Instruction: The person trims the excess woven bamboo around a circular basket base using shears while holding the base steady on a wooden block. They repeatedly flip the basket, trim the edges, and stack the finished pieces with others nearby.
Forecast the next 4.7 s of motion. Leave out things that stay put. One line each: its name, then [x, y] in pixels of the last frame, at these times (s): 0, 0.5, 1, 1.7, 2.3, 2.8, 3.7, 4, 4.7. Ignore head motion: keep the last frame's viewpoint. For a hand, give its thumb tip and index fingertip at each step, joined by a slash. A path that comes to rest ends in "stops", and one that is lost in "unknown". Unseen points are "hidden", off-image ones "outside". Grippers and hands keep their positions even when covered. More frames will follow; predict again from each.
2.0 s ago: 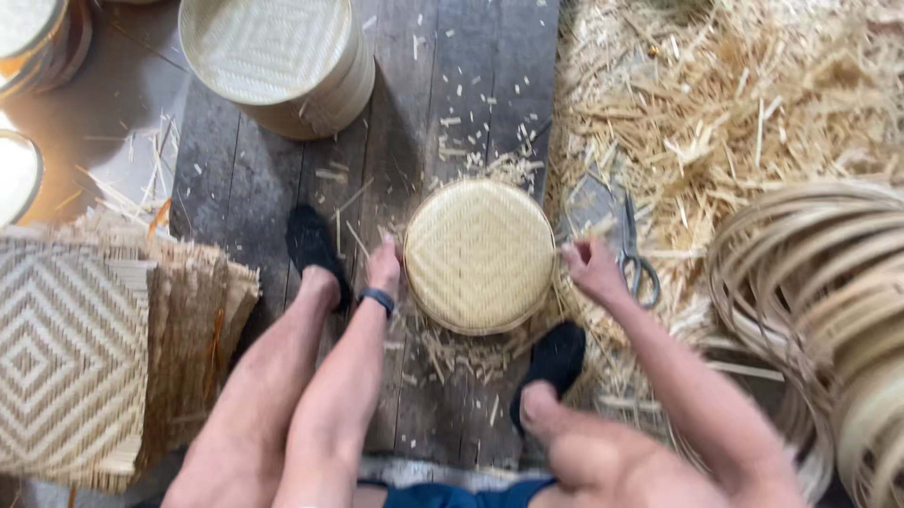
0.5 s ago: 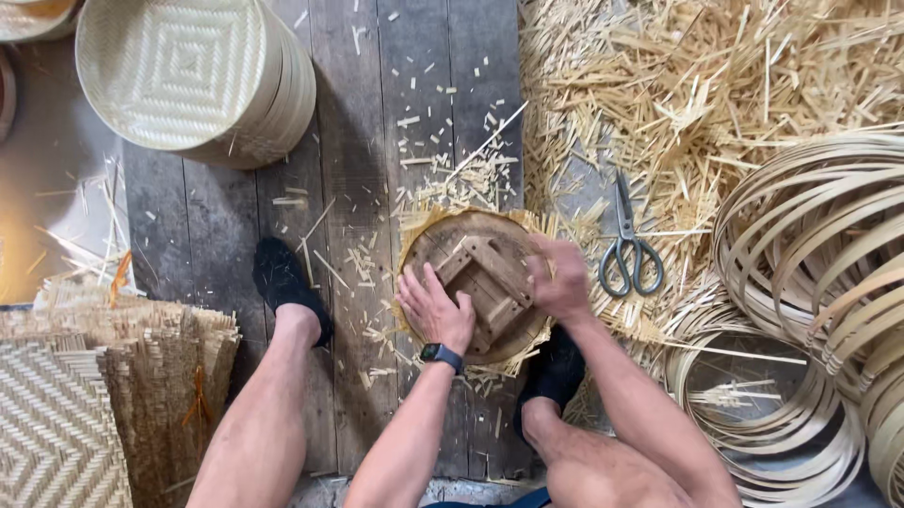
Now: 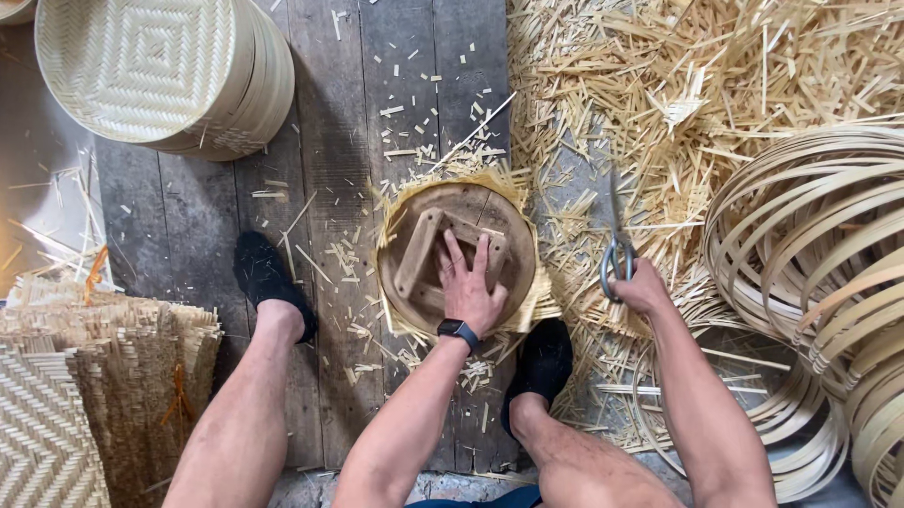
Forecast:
round woven bamboo basket tray: [458, 258] [453, 260] [452, 265] [457, 267] [451, 272] [450, 271] [457, 277] [452, 272] [448, 274]
round wooden block with square base: [458, 258] [453, 260] [452, 265] [457, 269] [451, 273] [450, 271] [457, 278] [452, 272] [448, 276]
large metal shears: [616, 243] [557, 265] [563, 250] [536, 229] [560, 243] [540, 243] [535, 227] [548, 235] [518, 222]
left hand: [500, 290]/[483, 233] [497, 293]/[486, 236] [479, 307]/[493, 254] [457, 324]/[497, 279] [498, 299]/[462, 251] [496, 308]/[470, 256] [464, 333]/[478, 278] [487, 305]/[449, 248] [488, 318]/[471, 253]
right hand: [606, 293]/[620, 281] [564, 283]/[585, 283] [577, 258]/[592, 258] [539, 242]/[569, 226] [567, 270]/[597, 251] [545, 264]/[572, 251] [546, 238]/[563, 224] [566, 249]/[579, 240] [539, 234]/[553, 226]

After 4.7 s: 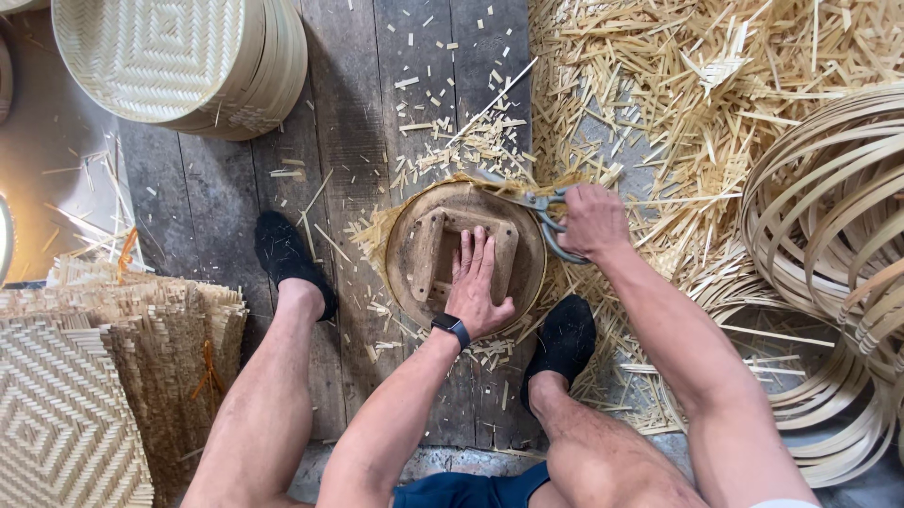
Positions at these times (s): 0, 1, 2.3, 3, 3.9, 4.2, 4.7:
round woven bamboo basket tray: [465, 258] [460, 262] [466, 272] [468, 272] [464, 276] [469, 276] [477, 247]
round wooden block with square base: [465, 260] [461, 264] [467, 272] [467, 272] [461, 285] [468, 276] [482, 240]
large metal shears: [538, 203] [553, 219] [544, 218] [602, 206] [649, 201] stops
left hand: [506, 303]/[489, 237] [519, 285]/[475, 243] [482, 335]/[493, 274] [463, 331]/[489, 295] [476, 190]/[466, 191] [395, 248]/[396, 251] [451, 317]/[442, 316]
right hand: [562, 216]/[577, 207] [574, 226]/[592, 221] [570, 229]/[583, 220] [604, 221]/[622, 227] [535, 265]/[541, 264] [538, 294]/[543, 294] [552, 277]/[554, 274]

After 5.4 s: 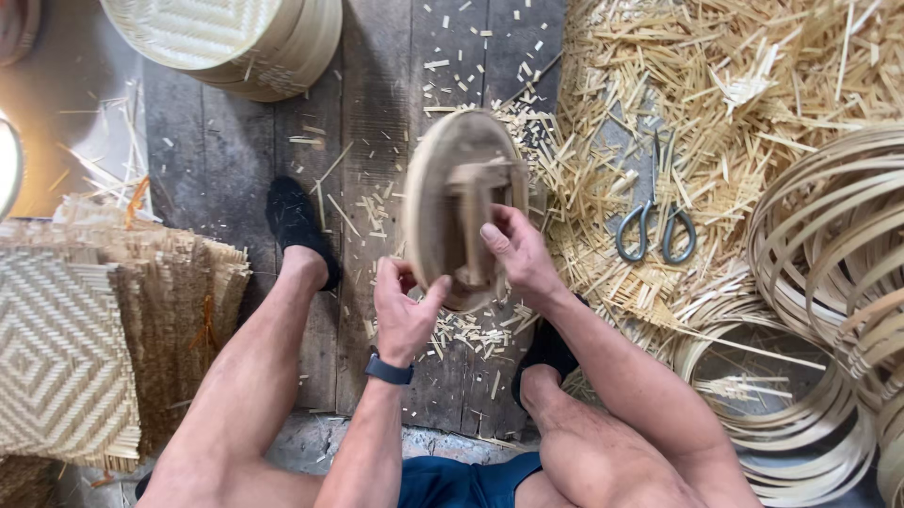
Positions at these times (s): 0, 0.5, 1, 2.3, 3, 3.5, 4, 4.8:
round woven bamboo basket tray: [455, 209] [422, 192] [461, 220] outside outside stops
round wooden block with square base: [473, 209] [576, 269] [536, 222] [536, 222] [536, 222] [536, 222] [536, 222] hidden
square woven bamboo mat: [42, 363] [42, 363] [42, 363] [42, 363] [42, 363] [39, 350] [191, 203] [504, 229]
left hand: [444, 281]/[415, 275] [360, 220]/[364, 197] [365, 175]/[379, 182] [230, 62]/[241, 37] [204, 190]/[119, 143] [164, 353]/[131, 345] [268, 338]/[264, 299] [416, 242]/[407, 240]
right hand: [484, 232]/[480, 210] [648, 265]/[585, 224] [592, 269]/[542, 269] [570, 290]/[576, 302] [572, 290]/[577, 297] [579, 279]/[585, 286] [584, 258]/[568, 260] [562, 262]/[585, 227]

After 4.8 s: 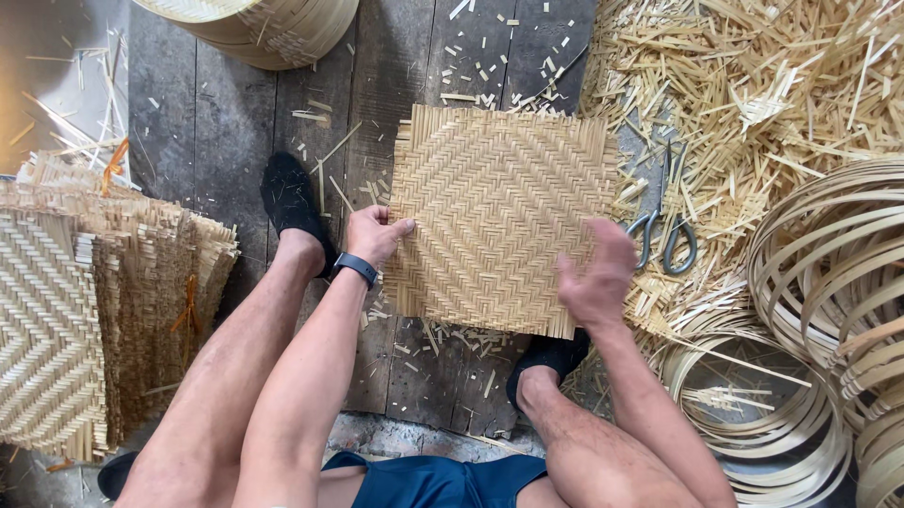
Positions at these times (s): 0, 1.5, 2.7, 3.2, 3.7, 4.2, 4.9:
square woven bamboo mat: [501, 220] [491, 194] [513, 206] stops
thin bamboo hoop: hidden outside [705, 261] [569, 246] [558, 256] [530, 255] [533, 198]
left hand: [410, 225]/[400, 222] [395, 184]/[358, 162] [445, 348]/[499, 346] [384, 184]/[398, 225] [403, 190]/[423, 220] [380, 160]/[378, 203] [398, 205]/[421, 232]
right hand: [561, 257]/[588, 224] outside outside [803, 193]/[757, 158] [742, 207]/[708, 181] [717, 218]/[691, 248] [668, 195]/[657, 183]

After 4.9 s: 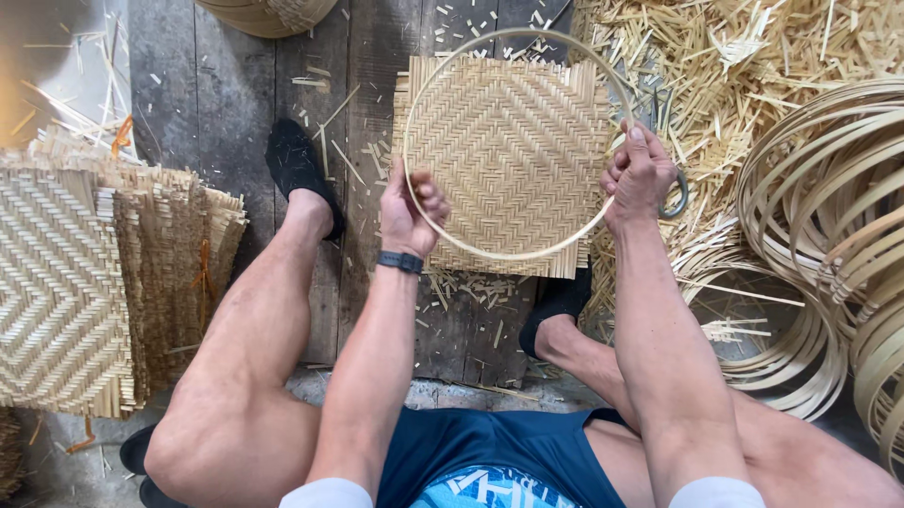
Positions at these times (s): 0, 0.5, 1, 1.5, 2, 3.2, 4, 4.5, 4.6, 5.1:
square woven bamboo mat: [501, 164] [501, 164] [501, 164] [501, 164] [501, 164] [505, 162] [493, 187] [506, 200] [512, 199] [506, 189]
thin bamboo hoop: [518, 144] [509, 149] [499, 166] [498, 164] [499, 172] [504, 169] [493, 189] [507, 202] [513, 201] [506, 191]
left hand: [394, 162]/[418, 184] [397, 168]/[413, 171] [413, 170]/[405, 155] [409, 171]/[407, 160] [416, 177]/[410, 171] [492, 86]/[492, 83] [496, 90]/[484, 105] [497, 95]/[488, 82] [465, 81]/[459, 67] [433, 122]/[431, 154]
right hand: [636, 129]/[626, 122] [610, 145]/[606, 132] [579, 168]/[589, 143] [577, 165]/[583, 158] [578, 169]/[587, 166] [459, 239]/[463, 196] [557, 134]/[554, 158] [520, 86]/[515, 82] [487, 82]/[488, 88] [464, 91]/[497, 109]

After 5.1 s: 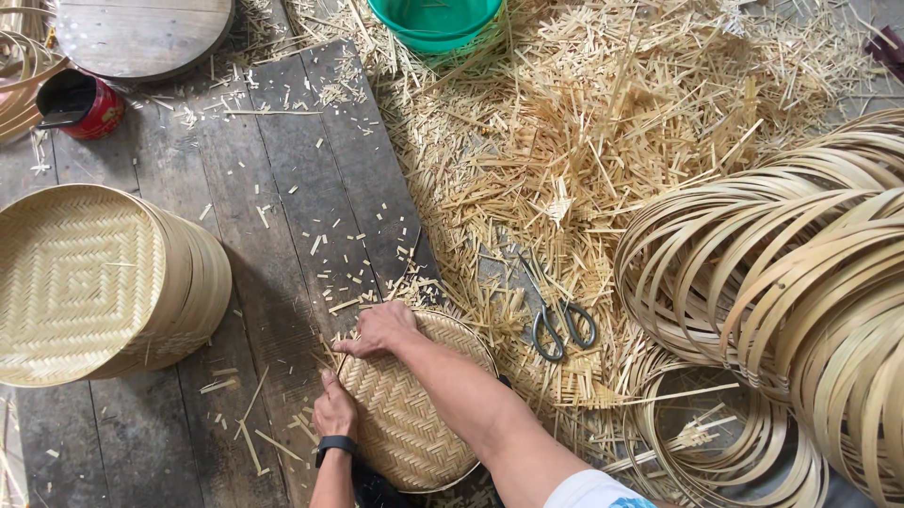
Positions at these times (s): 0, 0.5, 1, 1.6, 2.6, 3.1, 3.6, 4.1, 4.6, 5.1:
round wooden block with square base: hidden hidden hidden [401, 404] [387, 418] [385, 422] [386, 427] [388, 426] [390, 433] [388, 436]
large metal shears: [552, 303] [552, 303] [552, 303] [552, 303] [525, 349] [481, 382] [483, 372] [481, 366] [471, 367] [465, 367]
square woven bamboo mat: [415, 402] [400, 405] [397, 393] [399, 437] [386, 418] [385, 422] [386, 427] [387, 427] [390, 434] [388, 436]
thin bamboo hoop: [417, 402] [400, 406] [397, 394] [399, 433] [387, 418] [385, 422] [386, 427] [388, 426] [390, 433] [388, 436]
left hand: [325, 371]/[337, 392] [324, 405]/[293, 410] [304, 412]/[299, 416] [255, 438]/[295, 416] [439, 438]/[414, 385] [437, 444]/[416, 388] [421, 467]/[426, 403] [407, 483]/[435, 425] [443, 453]/[395, 412] [431, 488]/[414, 423]
right hand: [334, 350]/[374, 341] [486, 370]/[508, 356] [471, 362]/[482, 347] [491, 341]/[475, 332] [531, 388]/[542, 375] [493, 391]/[512, 390] [497, 373]/[508, 369] [491, 373]/[511, 367] [477, 372]/[498, 353] [479, 369]/[488, 353]

